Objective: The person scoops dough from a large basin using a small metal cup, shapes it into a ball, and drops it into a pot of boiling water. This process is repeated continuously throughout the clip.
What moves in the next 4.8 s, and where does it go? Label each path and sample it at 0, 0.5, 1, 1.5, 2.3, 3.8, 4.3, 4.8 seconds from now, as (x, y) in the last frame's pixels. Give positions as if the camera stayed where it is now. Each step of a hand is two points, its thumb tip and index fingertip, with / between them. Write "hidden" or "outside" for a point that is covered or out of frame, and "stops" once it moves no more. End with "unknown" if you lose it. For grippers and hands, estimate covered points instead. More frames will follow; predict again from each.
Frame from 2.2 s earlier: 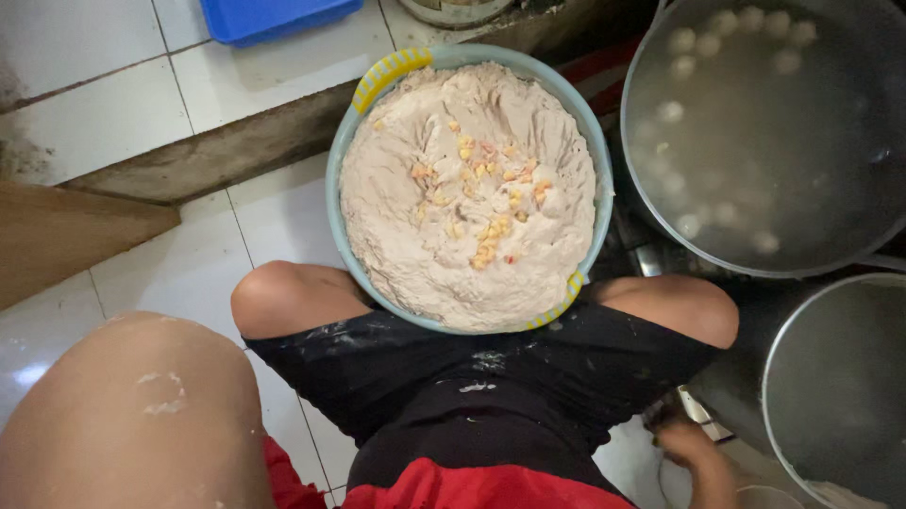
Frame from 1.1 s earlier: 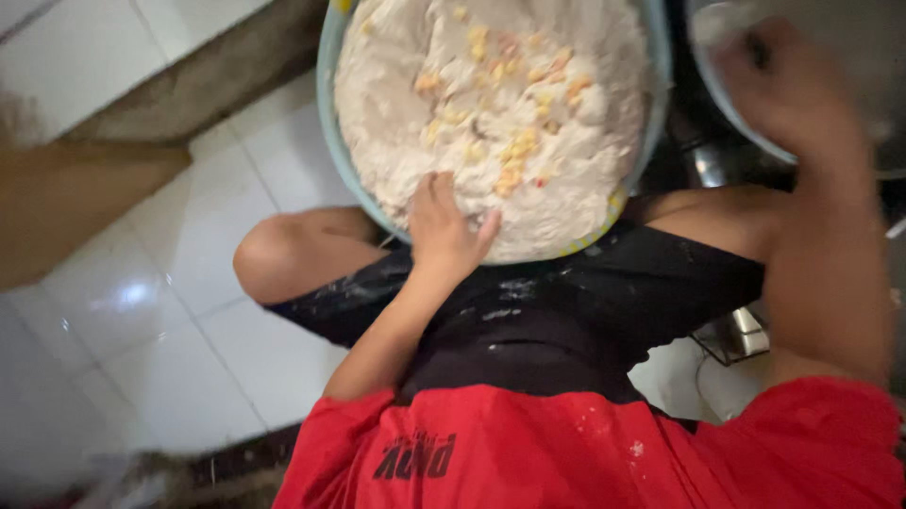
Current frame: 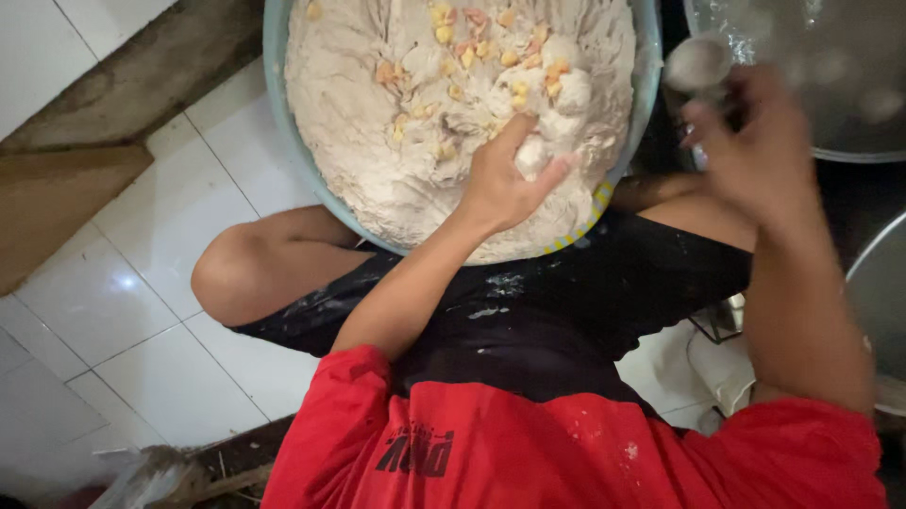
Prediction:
small metal scoop with dark handle: (699, 68) (544, 172) (837, 30) (570, 170) (700, 73) (567, 167) (771, 3) (599, 131)
pale dough ball: hidden hidden hidden hidden hidden (554, 168) outside hidden
left hand: (563, 160)/(541, 139) (550, 170)/(533, 154) (558, 177)/(532, 164) (568, 172)/(556, 156) (571, 151)/(551, 138) (567, 171)/(553, 156) (573, 197)/(545, 165) (579, 158)/(560, 133)
right hand: (691, 113)/(707, 85) (564, 189)/(552, 156) (811, 17)/(813, 0) (581, 187)/(565, 157) (712, 95)/(713, 58) (583, 193)/(579, 169) (761, 28)/(765, 9) (622, 160)/(627, 123)

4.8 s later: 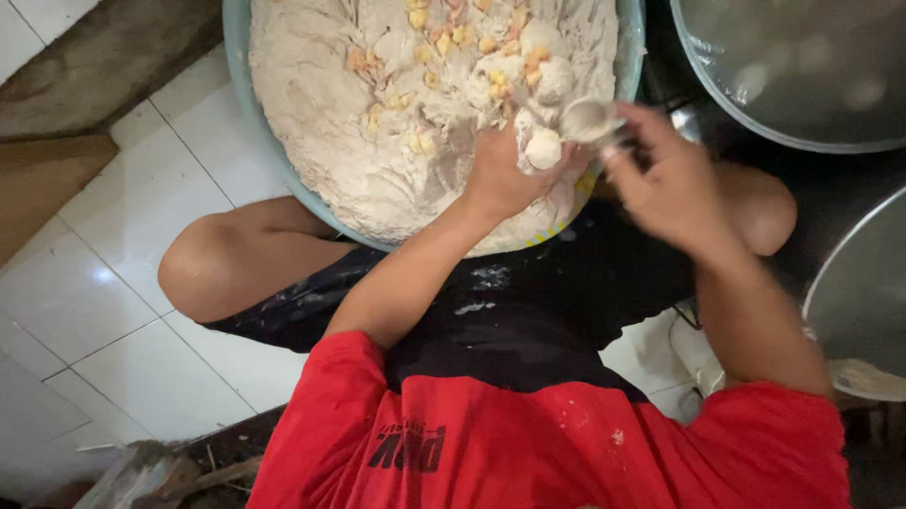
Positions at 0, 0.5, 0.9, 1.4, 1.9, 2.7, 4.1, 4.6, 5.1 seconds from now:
small metal scoop with dark handle: (590, 122) (728, 15) (770, 18) (576, 155) (791, 37) (612, 143) (632, 124) (834, 3) (781, 42)
left hand: (569, 150)/(550, 123) (525, 215)/(500, 182) (572, 150)/(556, 145) (577, 160)/(564, 140) (576, 153)/(555, 126) (556, 190)/(535, 165) (575, 164)/(555, 137) (597, 158)/(571, 150) (543, 136)/(552, 117)
right hand: (614, 152)/(620, 112) (712, 63)/(731, 36) (758, 73)/(771, 52) (586, 182)/(582, 129) (765, 59)/(776, 20) (629, 158)/(613, 113) (656, 139)/(640, 118) (816, 43)/(831, 21) (762, 80)/(802, 33)

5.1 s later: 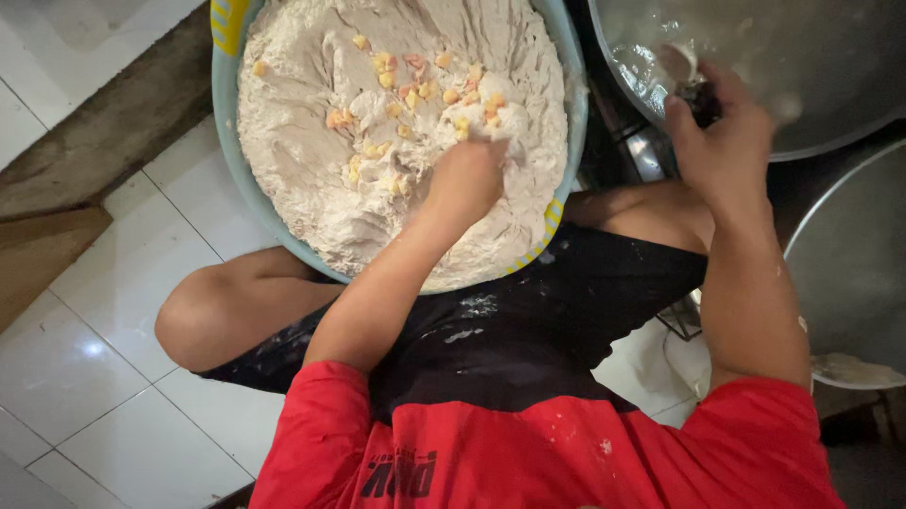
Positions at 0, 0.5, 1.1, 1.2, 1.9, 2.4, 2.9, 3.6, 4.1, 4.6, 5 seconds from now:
small metal scoop with dark handle: (685, 71) (711, 63) (699, 79) (686, 89) (641, 99) (550, 164) (686, 61) (536, 174) (671, 66) (532, 178) (577, 161)
pale dough ball: hidden hidden hidden hidden hidden hidden hidden (525, 169) (655, 63) hidden hidden
pale dough ball: hidden hidden hidden hidden hidden hidden hidden hidden hidden (520, 176) (565, 149)
left hand: (499, 168)/(506, 151) (531, 199)/(516, 181) (523, 195)/(515, 161) (529, 196)/(522, 170) (540, 163)/(528, 145) (548, 176)/(526, 151) (517, 189)/(512, 169) (541, 179)/(530, 158) (538, 191)/(524, 166) (529, 183)/(520, 160) (431, 183)/(432, 169)
right hand: (676, 103)/(700, 62) (714, 95)/(733, 66) (701, 105)/(722, 76) (694, 113)/(712, 84) (646, 136)/(654, 120) (565, 184)/(553, 159) (681, 93)/(682, 64) (552, 198)/(544, 156) (683, 85)/(688, 54) (547, 200)/(536, 161) (600, 170)/(578, 140)

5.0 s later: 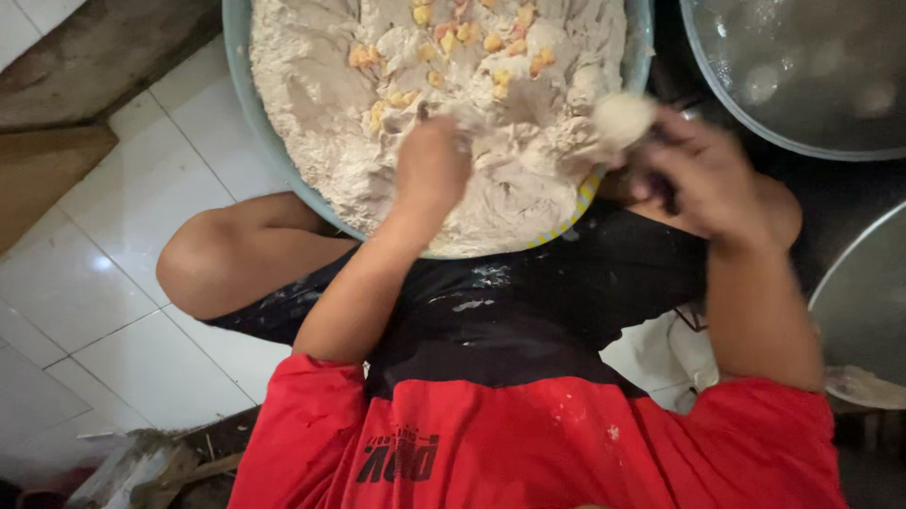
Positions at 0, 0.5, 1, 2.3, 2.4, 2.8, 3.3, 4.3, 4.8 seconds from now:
small metal scoop with dark handle: (633, 134) (831, 17) (844, 20) (793, 9) (838, 6) (863, 14) (664, 82) (854, 20) (804, 41)
pale dough ball: (621, 119) outside outside hidden hidden hidden hidden hidden hidden
left hand: (463, 143)/(465, 126) (485, 184)/(470, 169) (514, 153)/(495, 111) (492, 148)/(480, 115) (503, 164)/(475, 124) (565, 170)/(553, 131) (577, 139)/(569, 102) (489, 181)/(468, 145) (558, 146)/(548, 112)
right hand: (658, 147)/(637, 110) (841, 44)/(820, 16) (864, 28)/(840, 7) (777, 40)/(772, 21) (823, 24)/(825, 0) (856, 46)/(859, 27) (688, 122)/(682, 98) (845, 26)/outside (801, 67)/(815, 59)

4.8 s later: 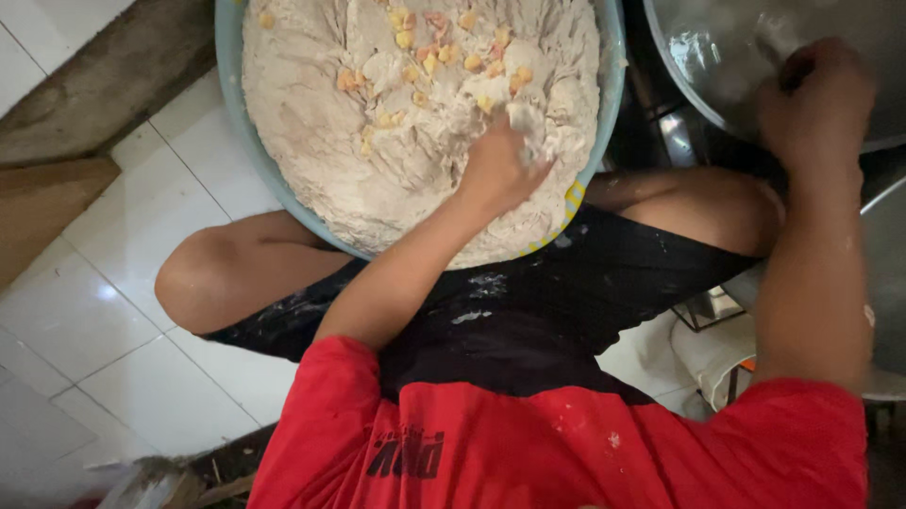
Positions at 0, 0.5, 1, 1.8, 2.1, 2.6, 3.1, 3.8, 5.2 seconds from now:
small metal scoop with dark handle: (779, 54) (619, 107) (576, 146) (635, 75) (566, 140) (591, 109) (471, 94) outside (761, 18)
pale dough ball: hidden (547, 125) (566, 139) hidden hidden hidden hidden hidden hidden
left hand: (547, 162)/(536, 130) (568, 149)/(557, 110) (574, 164)/(548, 138) (569, 143)/(554, 119) (562, 170)/(545, 124) (429, 179)/(422, 141) (355, 173)/(284, 156) (451, 174)/(440, 163) (524, 180)/(505, 156)
right hand: (778, 78)/(791, 70) (629, 138)/(629, 102) (585, 160)/(564, 138) (656, 108)/(657, 67) (582, 162)/(566, 122) (587, 133)/(590, 95) (485, 114)/(497, 91) (721, 21)/(730, 11) (749, 47)/(738, 42)

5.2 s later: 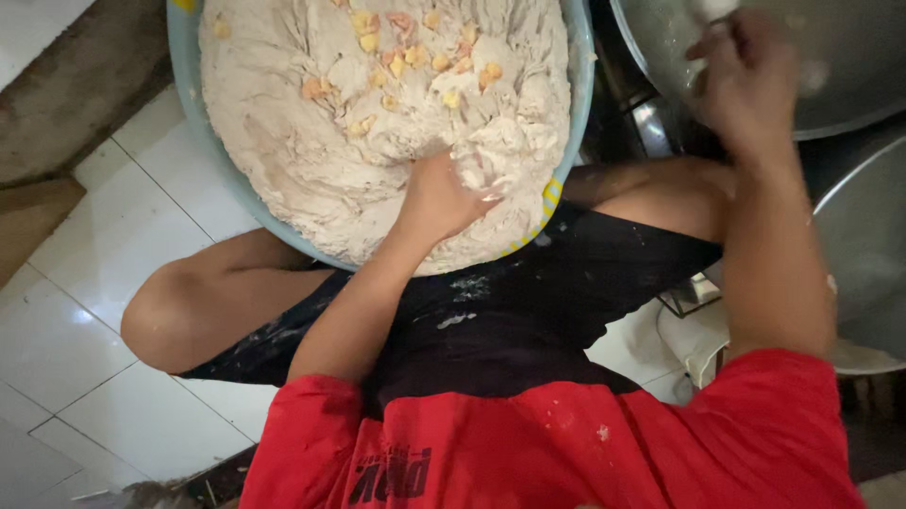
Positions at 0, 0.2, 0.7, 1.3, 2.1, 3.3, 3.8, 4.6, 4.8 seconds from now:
small metal scoop with dark handle: (718, 17) (769, 34) (505, 155) (715, 40) (557, 128) (546, 128) (542, 155) (730, 22) outside
pale dough ball: hidden hidden hidden hidden hidden (507, 150) (531, 144) outside outside
left hand: (499, 189)/(479, 166) (506, 169)/(494, 151) (518, 168)/(494, 142) (504, 202)/(498, 177) (542, 158)/(520, 133) (536, 161)/(513, 126) (435, 166)/(443, 146) (473, 149)/(449, 109) (496, 159)/(479, 134)
right hand: (709, 46)/(698, 42) (749, 36)/(752, 13) (530, 186)/(516, 129) (695, 41)/(719, 48) (583, 154)/(584, 114) (573, 157)/(571, 105) (561, 165)/(540, 126) (749, 25)/outside (778, 15)/outside

